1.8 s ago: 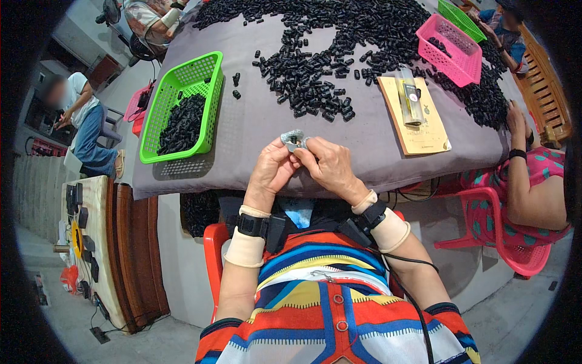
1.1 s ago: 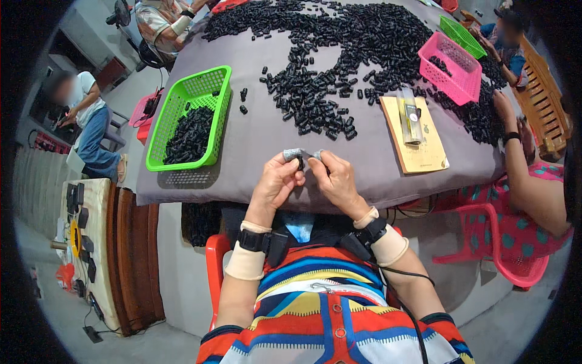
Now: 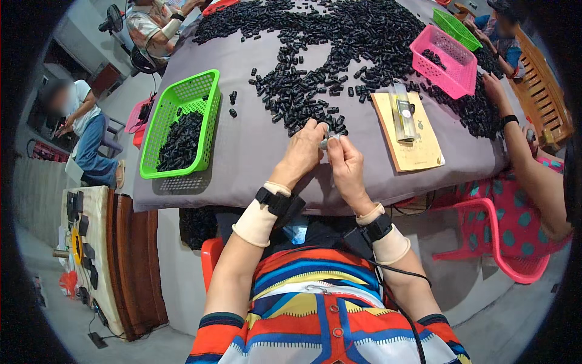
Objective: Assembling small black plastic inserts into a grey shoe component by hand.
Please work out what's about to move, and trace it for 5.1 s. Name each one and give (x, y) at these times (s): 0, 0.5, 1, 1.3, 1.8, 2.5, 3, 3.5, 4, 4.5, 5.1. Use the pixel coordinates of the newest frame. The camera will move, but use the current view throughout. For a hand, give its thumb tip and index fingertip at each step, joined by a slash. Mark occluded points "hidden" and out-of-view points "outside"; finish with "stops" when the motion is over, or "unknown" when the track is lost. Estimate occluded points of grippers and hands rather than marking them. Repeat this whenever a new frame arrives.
small trimming knife: (334, 137) (321, 144) (315, 148) (312, 150) (300, 162) (303, 159) (306, 156) (307, 155) (302, 159) (297, 167) (296, 165)
small black plastic part: (326, 136) (307, 157) (303, 155) (301, 157) (292, 157) (291, 156) (295, 160) (295, 161) (292, 160) stops
left hand: (320, 142)/(321, 135) (304, 161)/(301, 152) (306, 160)/(305, 149) (300, 158)/(300, 148) (289, 158)/(292, 147) (288, 158)/(293, 148) (291, 160)/(294, 152) (289, 161)/(294, 152) stops
right hand: (330, 140)/(330, 152) (320, 144)/(325, 155) (315, 148)/(322, 160) (312, 151)/(320, 161) (300, 166)/(311, 168) unknown

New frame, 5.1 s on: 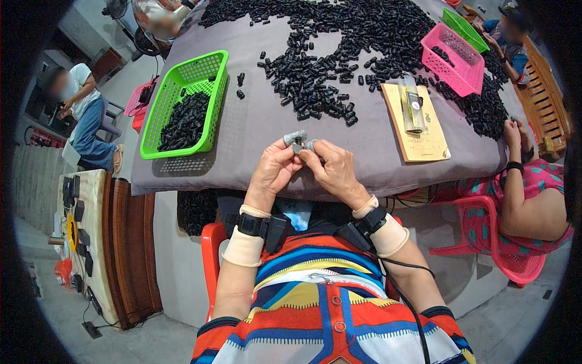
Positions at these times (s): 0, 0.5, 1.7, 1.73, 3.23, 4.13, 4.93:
small trimming knife: (305, 149) (304, 148) (303, 150) (303, 150) (302, 149) (302, 148) (313, 139)
left hand: (293, 144)/(299, 135) (293, 144)/(299, 136) (293, 144)/(300, 136) (293, 144)/(300, 136) (295, 143)/(301, 136) (294, 144)/(299, 136) (226, 103)/(222, 91)
right hand: (304, 152)/(315, 156) (302, 151)/(313, 155) (301, 153)/(313, 157) (301, 153)/(313, 157) (299, 152)/(310, 155) (299, 151)/(311, 155) (311, 142)/(321, 151)

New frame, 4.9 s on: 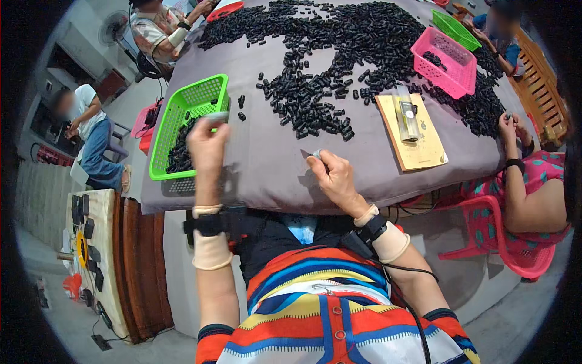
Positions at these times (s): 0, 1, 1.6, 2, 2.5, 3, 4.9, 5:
small trimming knife: (311, 157) (310, 158) (301, 169) (300, 169) (299, 168) (299, 168) (319, 149) (318, 149)
left hand: (227, 126)/(223, 116) (290, 162)/(294, 152) (289, 164)/(295, 154) (290, 166)/(295, 155) (291, 165)/(296, 157) (290, 166)/(297, 157) (305, 150)/(308, 144) (303, 153)/(306, 147)
right hand: (309, 160)/(320, 167) (311, 158)/(321, 167) (302, 171)/(312, 173) (300, 171)/(311, 174) (298, 172)/(309, 174) (297, 171)/(307, 171) (319, 151)/(323, 160) (319, 151)/(323, 160)

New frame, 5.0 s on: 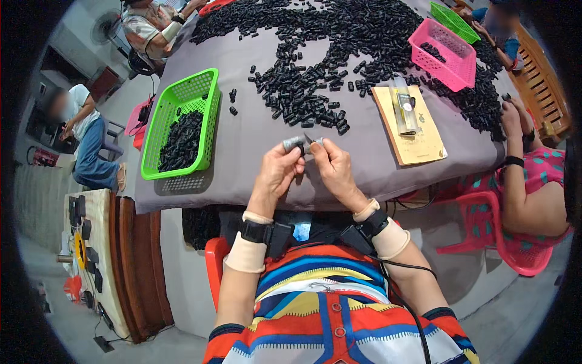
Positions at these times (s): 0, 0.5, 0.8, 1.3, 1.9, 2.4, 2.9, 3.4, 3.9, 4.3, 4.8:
small trimming knife: (312, 143) (298, 159) (296, 160) (304, 152) (308, 149) (299, 158) (296, 160) stops
small black plastic part: (300, 149) (290, 152) (290, 152) (290, 155) (295, 155) (290, 152) stops
left hand: (297, 147)/(300, 140) (285, 155)/(290, 143) stops
right hand: (313, 145)/(317, 154) (299, 161)/(310, 165) (296, 164)/(307, 166) (300, 157)/(312, 162) (301, 155)/(315, 157) (299, 161)/(309, 164) (296, 164)/(307, 166) (295, 164)/(306, 166) stops

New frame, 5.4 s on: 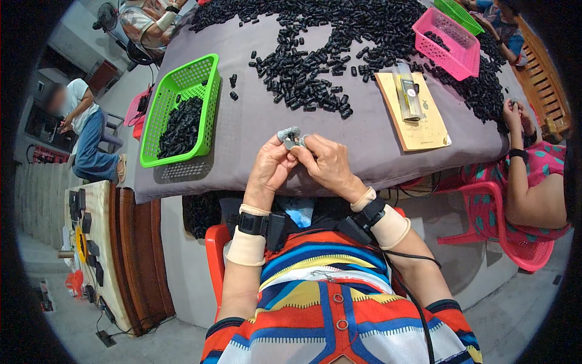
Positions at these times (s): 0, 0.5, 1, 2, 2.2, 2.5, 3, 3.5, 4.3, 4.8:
small trimming knife: (297, 145) (297, 144) (297, 144) (308, 133) (311, 131) (312, 129) (308, 131) (299, 144) stops
small black plastic part: hidden hidden hidden hidden hidden (311, 108) (291, 137) stops
left hand: (289, 142)/(292, 132) (289, 141)/(293, 132) (289, 140)/(293, 132) (225, 109)/(223, 98) (293, 112)/(298, 102) (306, 109)/(311, 99) (287, 135)/(292, 125) (288, 140)/(293, 128) stops
right hand: (296, 148)/(308, 152) (295, 148)/(307, 151) (296, 147)/(307, 150) (307, 137)/(317, 144) (309, 135)/(320, 144) (313, 132)/(323, 143) (310, 133)/(317, 143) (298, 147)/(309, 149) stops

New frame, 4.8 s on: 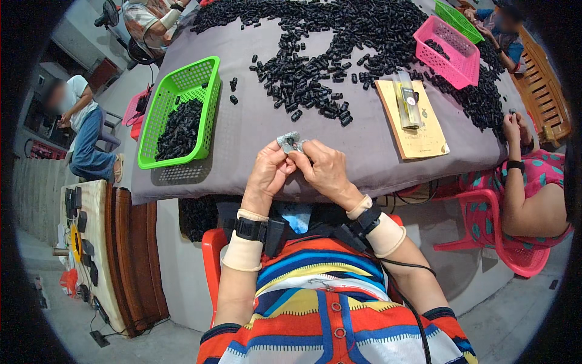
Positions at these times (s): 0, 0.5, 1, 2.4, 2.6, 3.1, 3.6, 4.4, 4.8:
small trimming knife: (296, 149) (294, 150) (294, 148) (305, 137) (305, 137) (299, 146) (296, 150) (298, 147) (306, 141)
left hand: (288, 146)/(293, 138) (286, 145)/(292, 137) (286, 145)/(292, 136) (284, 141)/(290, 134) (285, 144)/(290, 135) (282, 144)/(287, 134) (285, 146)/(291, 136) (285, 146)/(290, 138) (187, 110)/(181, 102)
right hand: (294, 153)/(305, 156) (292, 153)/(303, 155) (292, 152)/(304, 156) (304, 142)/(314, 150) (305, 141)/(316, 150) (300, 149)/(311, 155) (296, 153)/(308, 157) (298, 150)/(308, 154) (306, 145)/(317, 154)

